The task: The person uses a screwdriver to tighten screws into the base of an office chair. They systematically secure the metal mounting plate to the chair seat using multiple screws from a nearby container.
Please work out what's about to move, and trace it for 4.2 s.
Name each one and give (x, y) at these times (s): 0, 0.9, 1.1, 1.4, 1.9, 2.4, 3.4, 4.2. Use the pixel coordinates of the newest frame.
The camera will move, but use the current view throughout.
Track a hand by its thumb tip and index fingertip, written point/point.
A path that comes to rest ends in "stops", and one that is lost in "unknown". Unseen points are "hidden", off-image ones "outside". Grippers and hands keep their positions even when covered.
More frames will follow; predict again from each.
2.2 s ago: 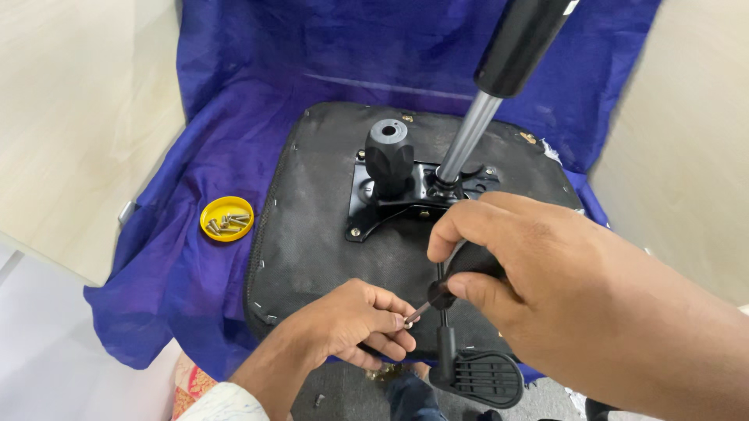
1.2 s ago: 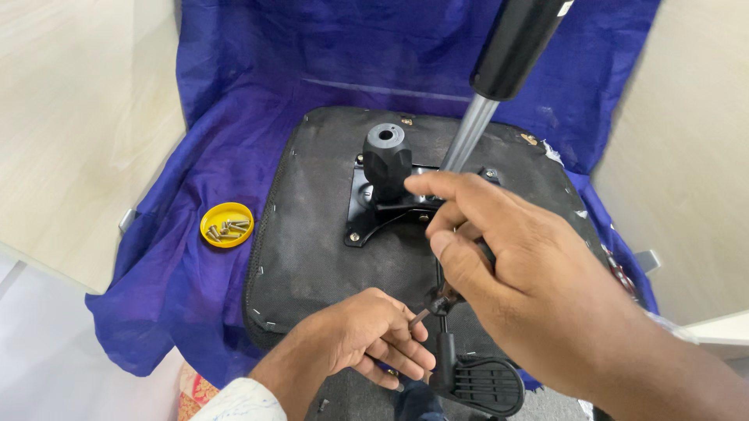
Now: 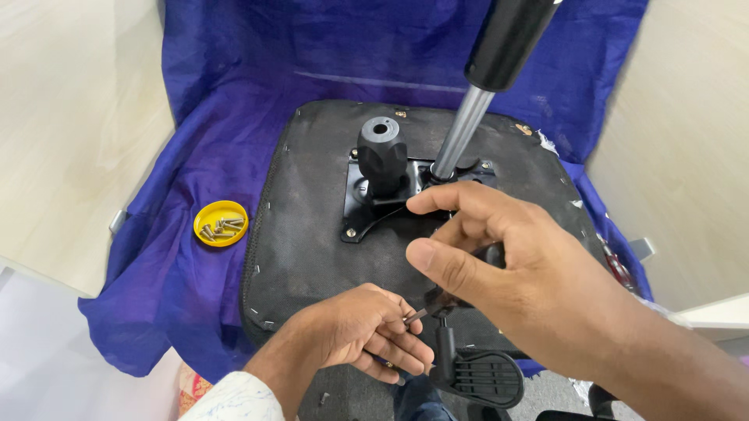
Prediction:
black-handled screwdriver: (449, 295) (460, 295) (465, 299) (456, 287) (451, 278) (449, 293) (465, 274) (451, 267)
silver screw: (406, 323) (403, 323) (404, 321) (402, 321) (399, 319) hidden hidden (207, 223)
left hand: (398, 322)/(414, 330) (404, 310)/(415, 334) (399, 315)/(414, 333) (399, 311)/(416, 328) (394, 319)/(413, 328) (393, 319)/(410, 327) (362, 306)/(371, 300) (204, 214)/(176, 196)
right hand: (421, 242)/(419, 219) (437, 296)/(449, 275) (428, 306)/(447, 278) (440, 303)/(454, 263) (470, 285)/(451, 260) (497, 310)/(480, 306) (491, 268)/(477, 252) (479, 261)/(461, 246)

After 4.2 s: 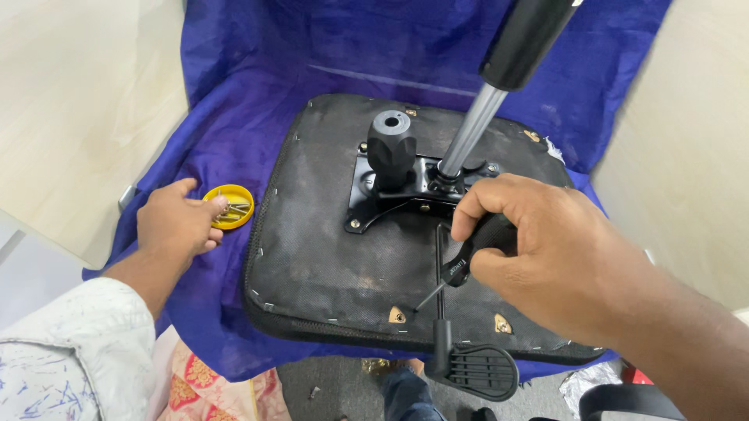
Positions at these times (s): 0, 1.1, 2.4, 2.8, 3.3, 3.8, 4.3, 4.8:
black-handled screwdriver: (461, 264) (588, 296) (589, 301) (587, 293) (587, 305) (603, 321) (577, 298) (599, 315)
silver screw: (222, 210) (252, 216) hidden hidden hidden hidden hidden hidden
left hand: (220, 202)/(195, 183) (410, 341)/(407, 339) (494, 324)/(481, 306) (536, 329)/(511, 331) (557, 322)/(527, 348) (499, 320)/(495, 300) stops
right hand: (490, 260)/(472, 244) (645, 292)/(648, 256) (591, 292)/(590, 257) (585, 258)/(586, 257) (590, 286)/(566, 259) (625, 316)/(589, 313) (594, 276)/(579, 266) (598, 287)/(574, 279)

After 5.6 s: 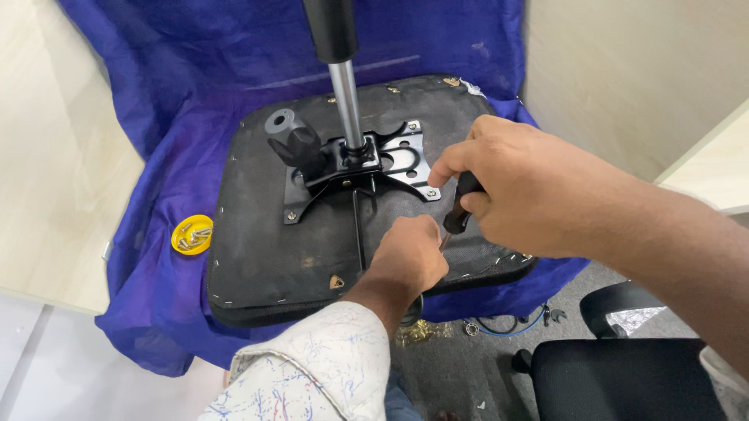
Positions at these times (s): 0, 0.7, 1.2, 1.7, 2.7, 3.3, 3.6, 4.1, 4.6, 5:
black-handled screwdriver: (459, 213) (446, 231) (462, 216) (461, 223) (455, 213) (456, 223) (460, 214) (453, 223) (449, 223) (450, 217)
left hand: (433, 258)/(434, 242) (434, 262)/(441, 243) (454, 260)/(454, 253) (480, 250)/(471, 226) (457, 244)/(451, 243) (450, 255)/(460, 244) (450, 251)/(456, 246) (443, 248)/(456, 238) (438, 242)/(457, 233) (441, 250)/(448, 250)
right hand: (466, 208)/(434, 187) (432, 207)/(391, 161) (437, 156)/(429, 149) (453, 196)/(422, 167) (477, 199)/(447, 174) (456, 214)/(440, 195) (435, 178)/(442, 154) (454, 209)/(456, 179) (444, 206)/(456, 169) (445, 190)/(460, 169)

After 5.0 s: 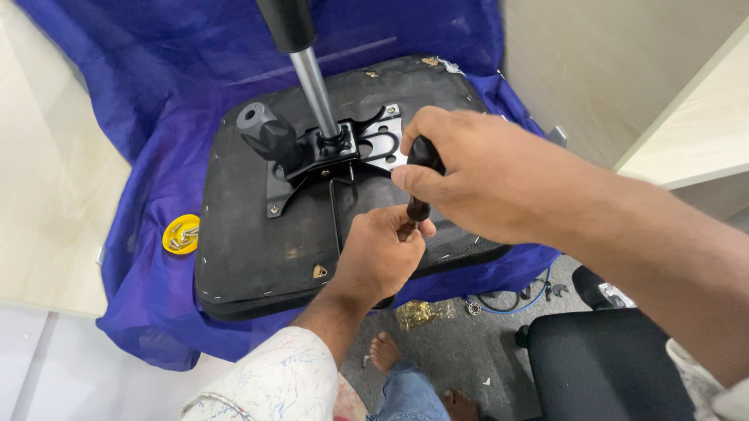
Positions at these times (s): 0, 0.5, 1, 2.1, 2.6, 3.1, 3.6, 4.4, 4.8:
right hand: (403, 174)/(421, 151) (378, 157)/(391, 154) (377, 154)/(398, 134) (395, 175)/(385, 152) (395, 169)/(387, 137) (401, 168)/(381, 139) (404, 167)/(387, 146) (392, 158)/(400, 120) (420, 163)/(410, 141)

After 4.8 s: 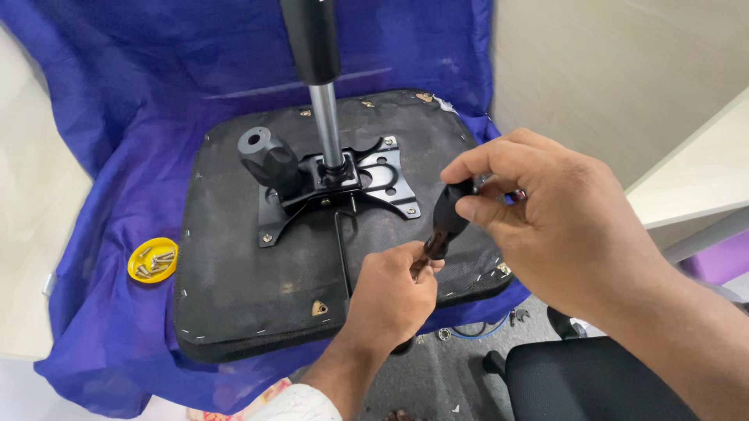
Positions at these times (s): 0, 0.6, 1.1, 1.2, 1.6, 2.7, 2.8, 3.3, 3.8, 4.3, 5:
right hand: (470, 209)/(458, 186) (492, 208)/(482, 184) (481, 214)/(478, 189) (479, 216)/(473, 192) (464, 207)/(458, 181) (436, 206)/(429, 185) (437, 205)/(426, 186) (431, 219)/(427, 183) (463, 208)/(431, 186) (480, 213)/(441, 203) (447, 215)/(423, 192)

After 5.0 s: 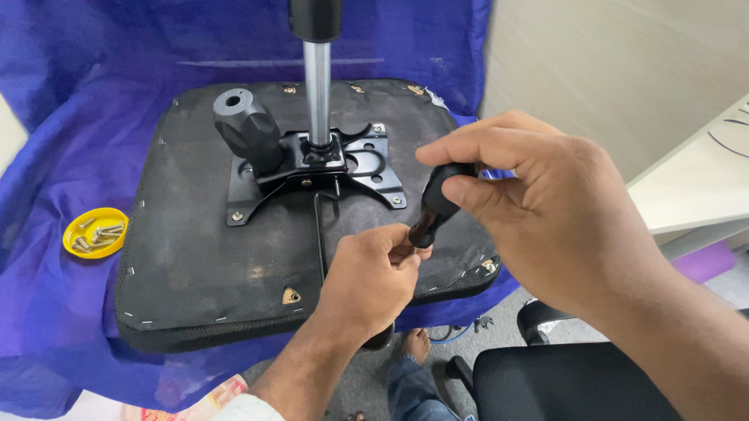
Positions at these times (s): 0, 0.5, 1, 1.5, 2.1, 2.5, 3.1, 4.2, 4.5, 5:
left hand: (418, 253)/(425, 247) (426, 253)/(419, 255) (425, 261)/(416, 261) (423, 254)/(419, 248) (425, 255)/(422, 251) (425, 252)/(423, 243) (432, 258)/(424, 251) (423, 256)/(427, 242) (415, 260)/(421, 250) (420, 261)/(428, 255)
right hand: (456, 188)/(431, 161) (465, 197)/(436, 160) (452, 194)/(463, 165) (463, 183)/(463, 156) (459, 192)/(447, 163) (456, 194)/(435, 177) (451, 198)/(439, 181) (476, 196)/(446, 173) (467, 191)/(462, 163) (472, 198)/(461, 164)

